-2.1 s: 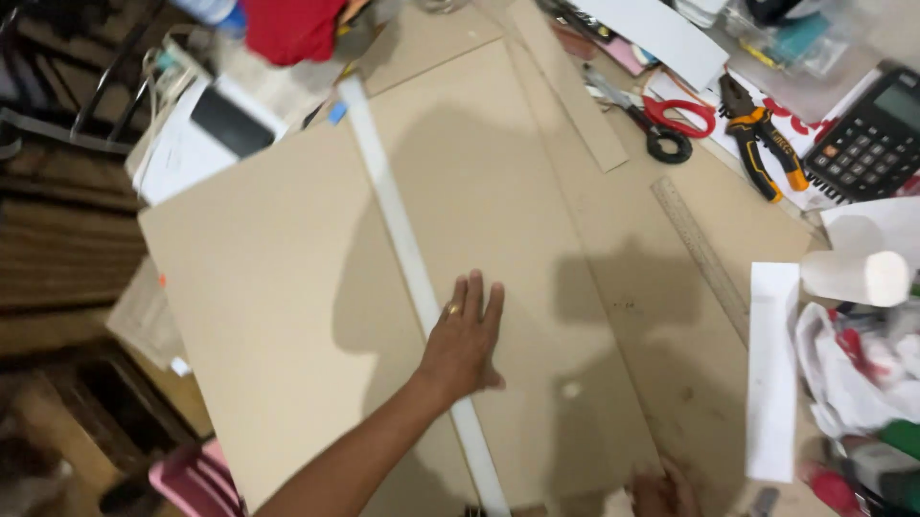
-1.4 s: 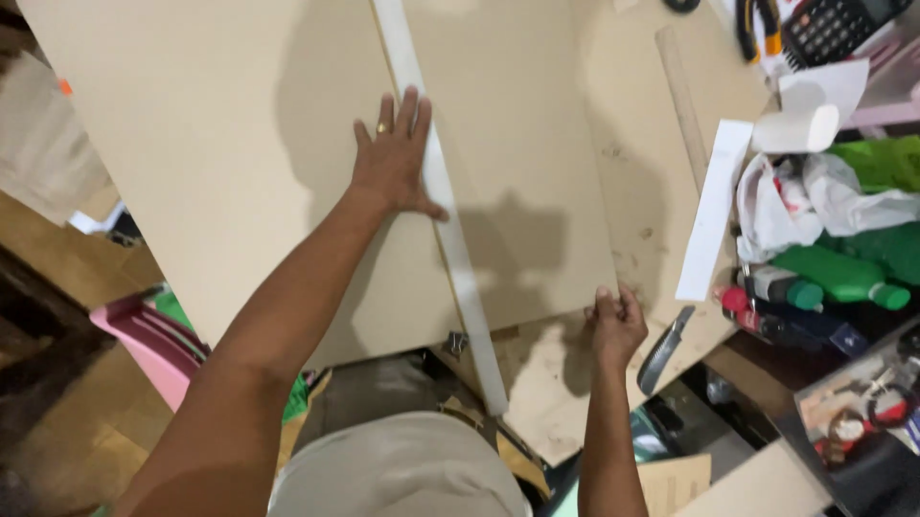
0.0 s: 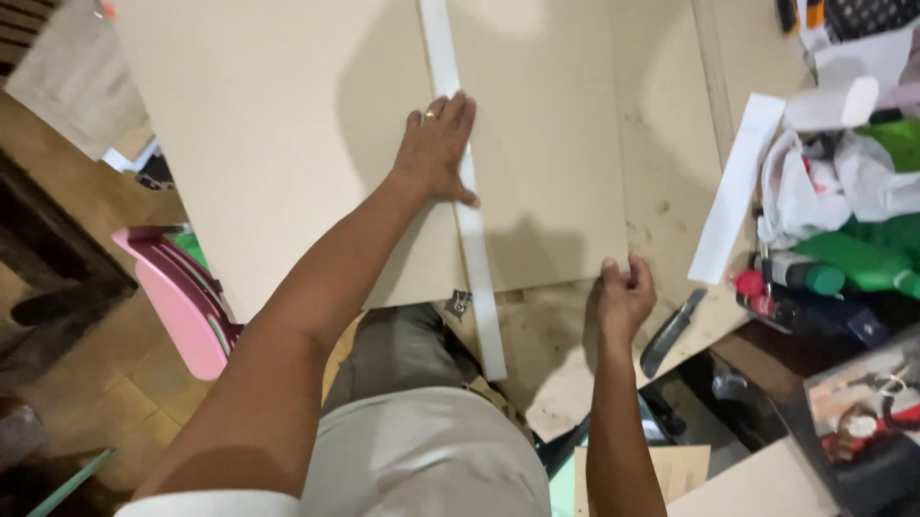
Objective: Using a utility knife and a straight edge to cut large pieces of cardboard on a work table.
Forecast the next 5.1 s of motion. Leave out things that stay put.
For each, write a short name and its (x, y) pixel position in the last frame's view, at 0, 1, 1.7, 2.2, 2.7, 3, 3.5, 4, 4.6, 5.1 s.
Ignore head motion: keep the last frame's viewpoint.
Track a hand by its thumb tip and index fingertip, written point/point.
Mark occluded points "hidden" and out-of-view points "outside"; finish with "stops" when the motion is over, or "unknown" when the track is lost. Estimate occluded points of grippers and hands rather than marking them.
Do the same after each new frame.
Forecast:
narrow cardboard panel: (543, 101) (540, 72) (543, 60) (543, 54) (547, 59) (547, 59) (534, 72) (525, 81) stops
left hand: (476, 208)/(471, 103) (449, 23)/outside (439, 30)/outside (439, 25)/outside (438, 27)/outside (439, 28)/outside (436, 26)/outside (437, 15)/outside (438, 4)/outside (436, 5)/outside
right hand: (611, 262)/(626, 256) (611, 263)/(631, 261) (608, 254)/(622, 252) (606, 217)/(615, 230) (609, 214)/(620, 213) (610, 211)/(619, 208) (604, 214)/(625, 200) outside outside outside

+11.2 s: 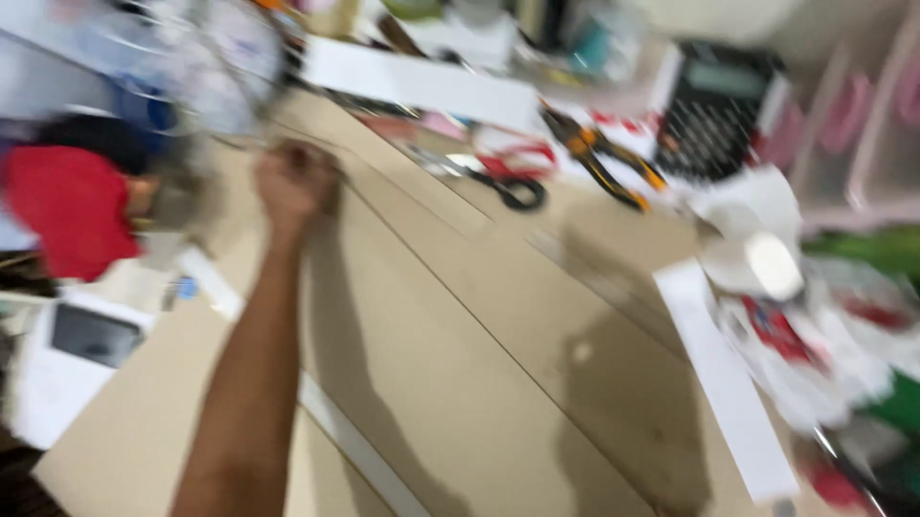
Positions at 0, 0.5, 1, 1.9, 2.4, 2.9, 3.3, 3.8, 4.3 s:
narrow cardboard panel: (417, 388) (397, 358) (409, 368) (398, 336) (388, 364) stops
left hand: (320, 153)/(314, 159) (336, 168)/(310, 153) (342, 165)/(323, 145) (320, 172)/(312, 152) (221, 266)/(221, 240) (240, 308)/(220, 279) (150, 297)/(180, 294) (155, 291)/(177, 292) (165, 290)/(179, 294)

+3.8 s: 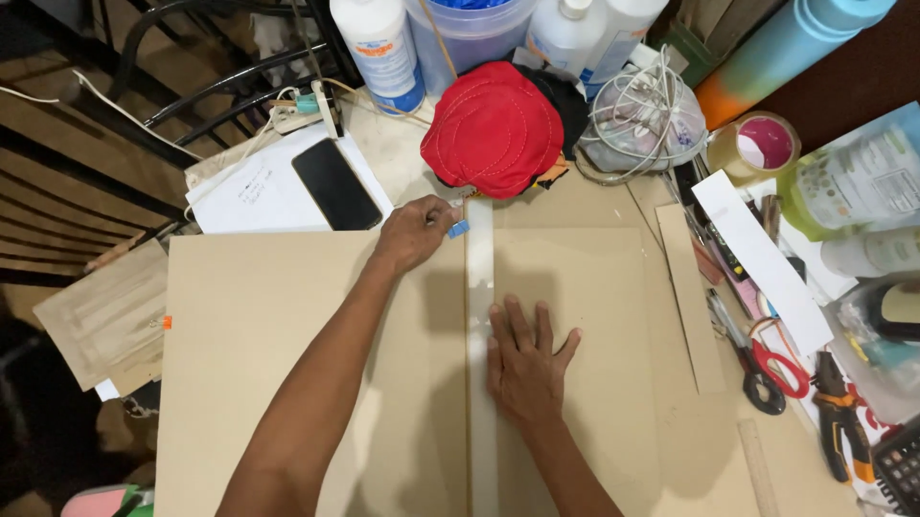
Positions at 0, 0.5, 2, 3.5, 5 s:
narrow cardboard panel: (582, 424) (582, 424) (582, 424) (582, 424) (578, 401)
left hand: (457, 210)/(451, 217) (456, 213)/(451, 219) (458, 220)/(454, 217) (466, 226)/(452, 204) (489, 382)/(500, 269)
right hand: (496, 344)/(494, 309) (495, 343)/(494, 308) (499, 338)/(494, 306) (496, 341)/(491, 308) (639, 368)/(659, 365)

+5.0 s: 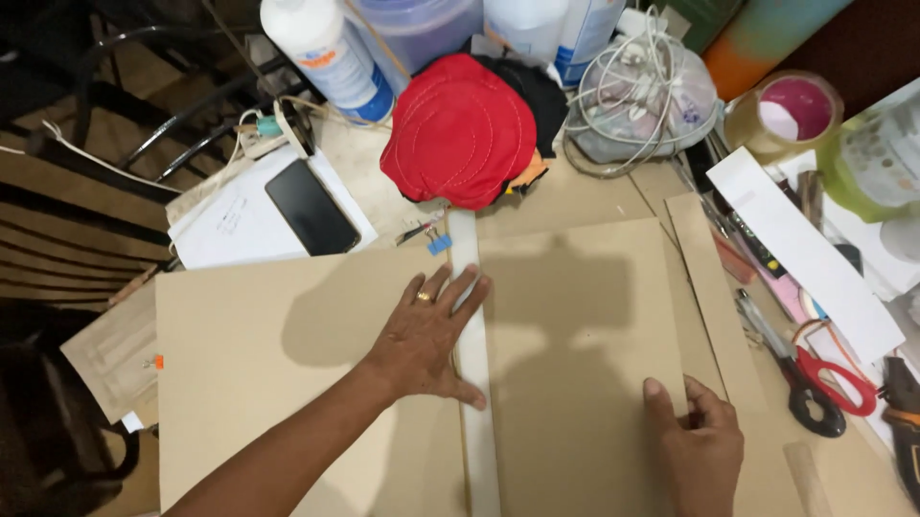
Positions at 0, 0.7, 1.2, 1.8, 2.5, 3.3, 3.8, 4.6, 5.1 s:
narrow cardboard panel: (589, 424) (585, 422) (588, 418) (585, 396) (585, 372) (587, 375) (592, 383) (599, 398) (583, 410)
long white straight edge: (480, 445) (480, 445) (480, 445) (480, 445) (480, 445) (500, 386) (504, 402) (502, 415) (537, 441)
left hand: (483, 410)/(486, 283) (486, 411)/(487, 283) (485, 411)/(485, 287) (480, 407)/(489, 287) (470, 399)/(485, 285) (504, 298)/(436, 261) (498, 282)/(458, 279) (496, 284)/(457, 280) (537, 332)/(507, 303)
right hand: (654, 388)/(681, 380) (646, 385)/(677, 379) (653, 387)/(684, 368) (634, 387)/(667, 365) (678, 383)/(679, 370) (672, 375)/(684, 364) (665, 373)/(685, 366) (671, 377)/(689, 367) (671, 467)/(700, 455)

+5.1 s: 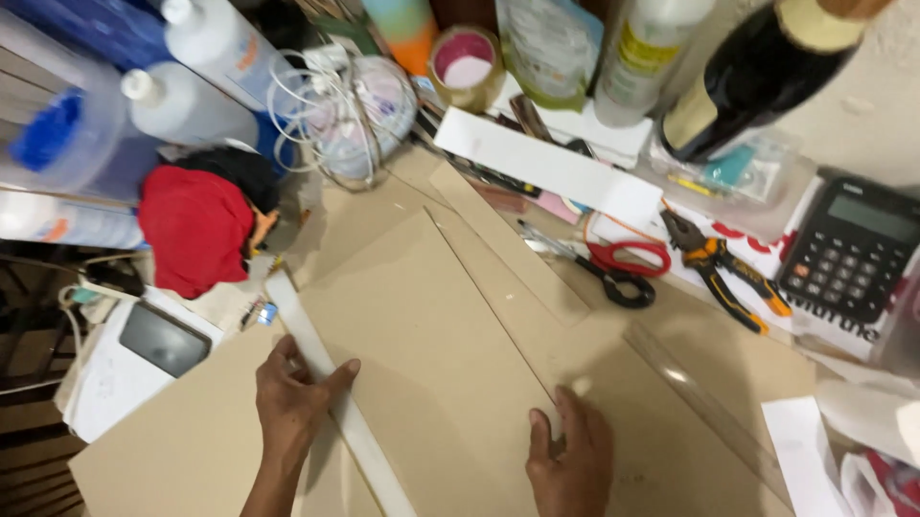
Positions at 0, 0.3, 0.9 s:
narrow cardboard panel: (453, 402) (466, 407) (484, 442)
long white straight edge: (374, 462) (388, 473) outside
left hand: (355, 362)/(324, 349) (376, 394)/(314, 356) (375, 410)/(334, 354)
right hand: (536, 416)/(558, 391) (541, 419)/(555, 404) (607, 514)/(614, 499)

